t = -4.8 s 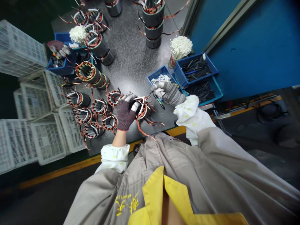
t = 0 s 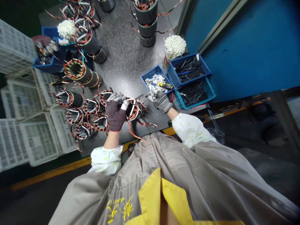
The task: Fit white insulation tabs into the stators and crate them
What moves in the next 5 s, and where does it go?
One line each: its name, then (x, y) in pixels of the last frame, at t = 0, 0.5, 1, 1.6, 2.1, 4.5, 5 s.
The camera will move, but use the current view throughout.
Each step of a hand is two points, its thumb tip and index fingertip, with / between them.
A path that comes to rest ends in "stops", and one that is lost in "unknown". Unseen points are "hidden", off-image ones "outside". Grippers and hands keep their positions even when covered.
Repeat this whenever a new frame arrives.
copper-wound stator: (133, 109) (131, 110) (131, 108) (130, 109) (127, 108) (136, 108) (132, 108)
left hand: (125, 101)/(124, 98) (125, 102)/(124, 98) (125, 100)/(124, 97) (124, 101)/(124, 98) (123, 100)/(123, 97) (131, 100)/(129, 99) (119, 102)/(120, 96)
right hand: (147, 96)/(147, 98) (140, 98)/(138, 96) (185, 89)/(190, 93) (186, 94)/(184, 92) (151, 105)/(151, 104) unknown

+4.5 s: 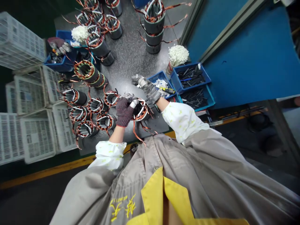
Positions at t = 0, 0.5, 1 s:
left hand: (135, 101)/(133, 100) (124, 102)/(125, 96) unknown

